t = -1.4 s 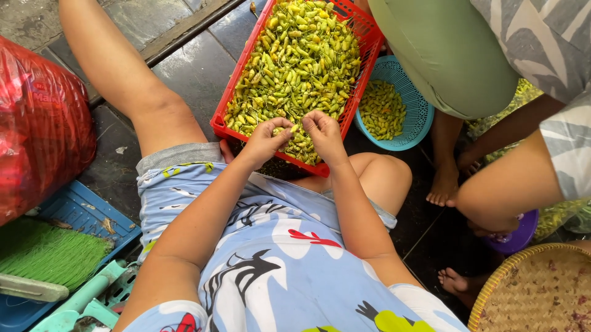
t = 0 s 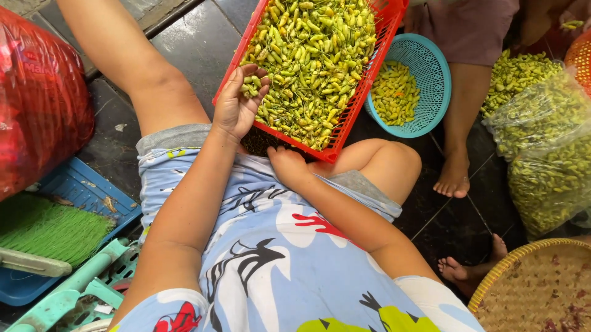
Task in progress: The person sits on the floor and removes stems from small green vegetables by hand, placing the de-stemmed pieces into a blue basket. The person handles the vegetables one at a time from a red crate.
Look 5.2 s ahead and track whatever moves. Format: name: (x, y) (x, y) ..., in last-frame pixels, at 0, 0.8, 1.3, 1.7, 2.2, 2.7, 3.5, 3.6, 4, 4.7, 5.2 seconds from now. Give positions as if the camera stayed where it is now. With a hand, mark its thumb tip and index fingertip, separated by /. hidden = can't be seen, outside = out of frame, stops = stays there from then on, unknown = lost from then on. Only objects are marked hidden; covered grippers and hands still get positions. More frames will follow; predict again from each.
handful of green chilies: (250, 87) (249, 88) (288, 108) (321, 118) (402, 108) hidden hidden hidden hidden hidden hidden
small green chili: hidden hidden hidden hidden hidden hidden (304, 110) (304, 111) (303, 105) (272, 81) hidden
left hand: (238, 68)/(253, 67) (236, 71)/(251, 68) (281, 91)/(287, 91) (299, 100)/(307, 103) (296, 98)/(306, 96) (282, 93)/(292, 94) (305, 110)/(307, 105) (304, 111)/(306, 107) (303, 106)/(303, 100) (274, 86)/(279, 74) (293, 95)/(292, 92)
right hand: (277, 157)/(273, 152) (268, 160)/(262, 151) (317, 100)/(318, 99) (330, 105)/(321, 104) (414, 92)/(410, 94) (298, 125)/(306, 117) (313, 99)/(311, 103) (314, 101)/(311, 106) (306, 106)/(306, 101) (300, 122)/(298, 115) (309, 107)/(312, 101)

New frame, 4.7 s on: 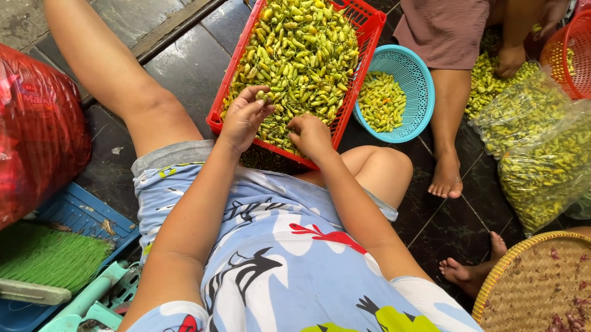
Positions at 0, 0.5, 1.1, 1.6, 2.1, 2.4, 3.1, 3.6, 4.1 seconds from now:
small green chili: hidden hidden hidden hidden hidden (280, 110) (283, 114) (255, 102) hidden
left hand: (265, 100)/(269, 89) (284, 108)/(282, 105) (277, 104)/(275, 101) (285, 113)/(285, 107) (276, 106)/(277, 99) (276, 106)/(274, 98) (280, 110)/(282, 111) (253, 95)/(250, 91) (260, 94)/(262, 97)
right hand: (292, 133)/(289, 127) (299, 118)/(302, 112) (276, 131)/(284, 112) (289, 112)/(292, 111) (292, 116)/(297, 104) (300, 113)/(300, 110) (291, 110)/(291, 118) (284, 112)/(286, 110) (282, 110)/(281, 110)

